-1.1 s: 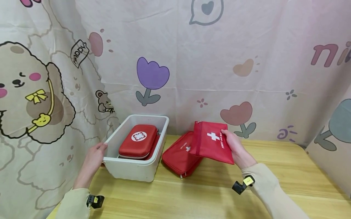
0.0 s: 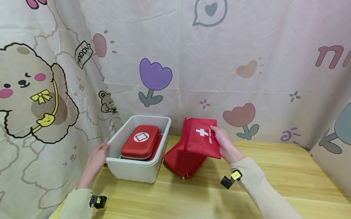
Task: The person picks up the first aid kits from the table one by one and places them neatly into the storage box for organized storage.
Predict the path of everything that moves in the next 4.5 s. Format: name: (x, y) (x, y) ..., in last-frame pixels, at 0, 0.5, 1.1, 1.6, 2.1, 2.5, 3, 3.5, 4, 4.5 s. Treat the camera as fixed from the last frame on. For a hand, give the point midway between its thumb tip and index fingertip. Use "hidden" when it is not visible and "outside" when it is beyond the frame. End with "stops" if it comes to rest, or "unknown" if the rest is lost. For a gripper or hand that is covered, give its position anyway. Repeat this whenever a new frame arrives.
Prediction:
flat red first aid pouch: (200, 137) (196, 135) (193, 132) (190, 131) (186, 129) (182, 129) (178, 129) (174, 130) (169, 130) (164, 130)
right hand: (207, 127) (204, 125) (202, 124) (199, 123) (195, 121) (191, 121) (188, 121) (183, 121) (178, 121) (173, 120)

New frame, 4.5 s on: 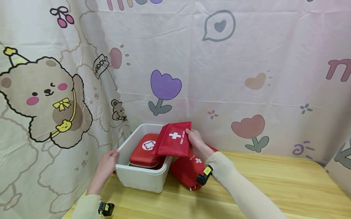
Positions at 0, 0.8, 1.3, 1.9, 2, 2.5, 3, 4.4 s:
flat red first aid pouch: (172, 139) (166, 139) (160, 140) (153, 142) (152, 142) (149, 144) (148, 145) (150, 148)
right hand: (182, 130) (173, 129) (169, 129) (161, 129) (161, 129) (156, 131) (155, 132) (157, 129)

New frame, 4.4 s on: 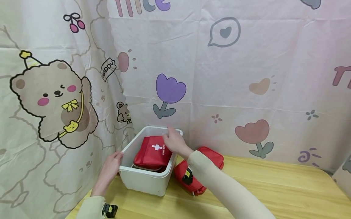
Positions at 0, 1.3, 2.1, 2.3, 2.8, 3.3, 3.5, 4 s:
right hand: (161, 132) (184, 143) (201, 149) (204, 151) (208, 156) (210, 158) stops

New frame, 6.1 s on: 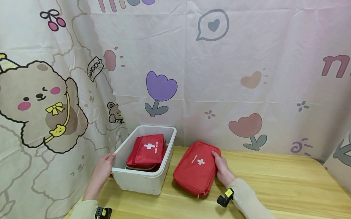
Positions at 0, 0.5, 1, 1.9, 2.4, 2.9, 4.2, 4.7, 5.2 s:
large red zippered first aid bag: (197, 168) (203, 168) (208, 168) (211, 163) (210, 160) (209, 157) (207, 152) (203, 149) (197, 149)
right hand: (210, 154) (214, 153) (219, 152) (220, 148) (219, 144) (219, 142) (216, 135) (213, 132) (208, 132)

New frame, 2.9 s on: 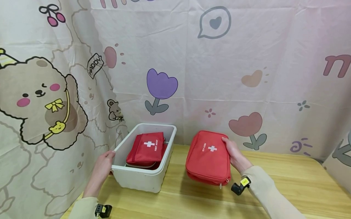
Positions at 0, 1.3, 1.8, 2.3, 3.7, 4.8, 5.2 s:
large red zippered first aid bag: (209, 156) (207, 150) (203, 147) (197, 147) (179, 146) (169, 142) (163, 141)
right hand: (219, 140) (216, 134) (213, 131) (208, 130) (192, 128) (182, 125) (177, 124)

